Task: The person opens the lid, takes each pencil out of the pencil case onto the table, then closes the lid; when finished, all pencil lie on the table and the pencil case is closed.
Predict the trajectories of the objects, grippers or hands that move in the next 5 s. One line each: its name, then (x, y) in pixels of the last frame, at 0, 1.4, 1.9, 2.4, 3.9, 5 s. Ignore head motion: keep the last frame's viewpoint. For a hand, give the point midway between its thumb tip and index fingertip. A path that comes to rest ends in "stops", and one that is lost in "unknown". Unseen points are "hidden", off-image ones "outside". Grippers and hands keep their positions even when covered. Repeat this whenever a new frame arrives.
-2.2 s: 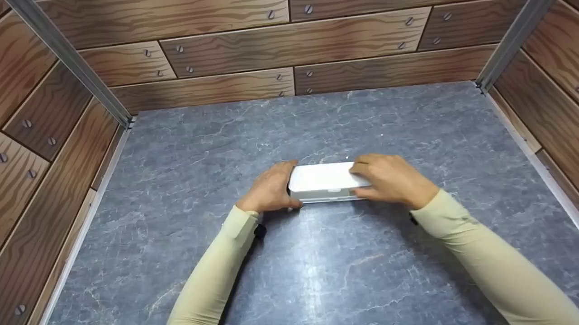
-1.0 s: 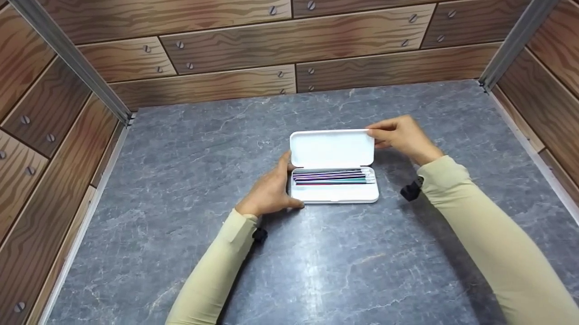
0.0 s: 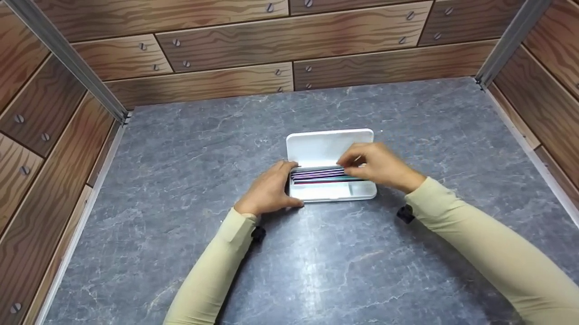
teal pencil: hidden hidden (347, 153) (391, 163) (382, 170) (382, 170)
right hand: (349, 172) (346, 185) (362, 163) (399, 169) (349, 180) (368, 163)

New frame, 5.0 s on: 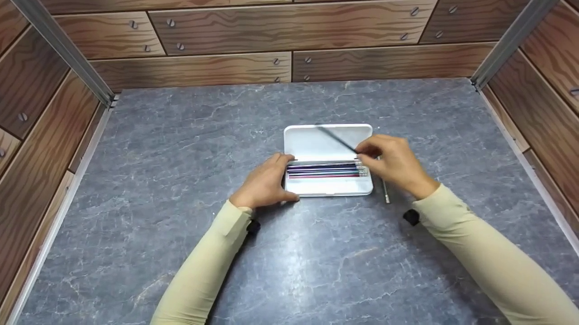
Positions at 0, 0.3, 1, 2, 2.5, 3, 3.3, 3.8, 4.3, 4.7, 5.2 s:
black pencil: (350, 148) (384, 140) (390, 168) stops
dark blue pencil: hidden hidden hidden hidden hidden hidden hidden (338, 161) (389, 136) (398, 159) (395, 166)
right hand: (366, 159) (391, 153) (394, 177) (348, 172) (347, 173) (346, 175) (346, 174) (359, 170) (400, 155) (407, 169) (402, 174)

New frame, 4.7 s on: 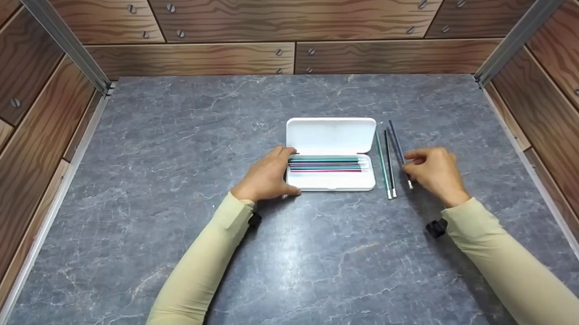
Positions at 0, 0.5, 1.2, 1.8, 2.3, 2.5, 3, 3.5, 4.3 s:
dark striped pencil: hidden hidden hidden hidden hidden hidden (348, 146) (382, 133) (403, 158)
right hand: (409, 165) (404, 170) (381, 154) (352, 167) (352, 170) (353, 169) (370, 157) (396, 153) (410, 171)

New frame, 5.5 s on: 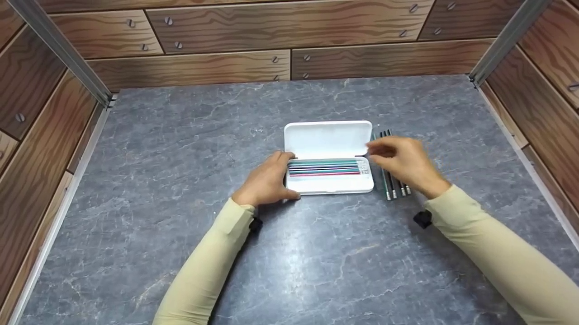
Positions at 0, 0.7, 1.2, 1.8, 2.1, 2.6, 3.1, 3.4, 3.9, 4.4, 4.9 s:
teal pencil: hidden hidden hidden (327, 167) (336, 160) (387, 146) (406, 157) stops
right hand: (375, 158) (348, 172) (347, 172) (347, 173) (358, 167) (399, 159) (412, 170) (411, 173) (392, 158) (352, 171) (350, 175)

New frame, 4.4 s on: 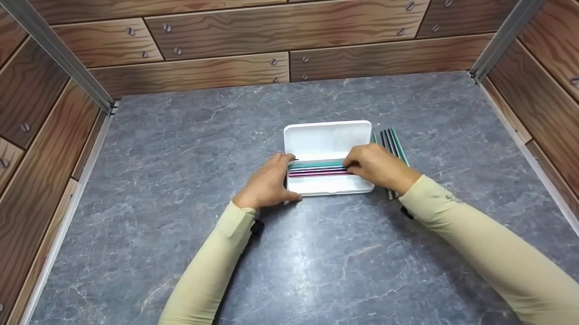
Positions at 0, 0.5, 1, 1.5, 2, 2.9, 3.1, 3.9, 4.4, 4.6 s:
dark striped pencil: hidden hidden (327, 167) (355, 150) (412, 143) (410, 158) stops
right hand: (353, 171) (351, 175) (352, 173) (377, 164) (421, 163) (419, 171) (410, 159) (353, 172) stops

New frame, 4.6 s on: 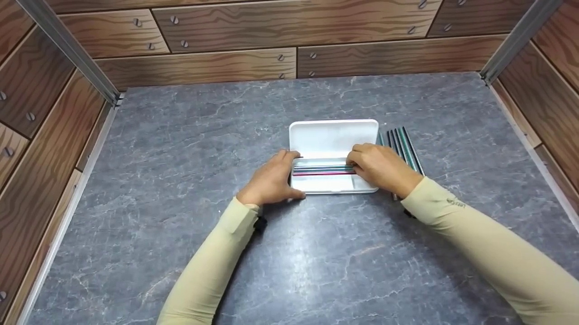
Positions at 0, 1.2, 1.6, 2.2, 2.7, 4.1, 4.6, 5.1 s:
teal pencil: (330, 166) (405, 138) (427, 154) (423, 158) stops
teal pencil: hidden (332, 170) (332, 170) (332, 170) (332, 170) (346, 153) (399, 141) (430, 154)
right hand: (358, 170) (418, 157) (436, 171) (430, 172) (383, 160) (371, 164) (413, 155) (438, 169)

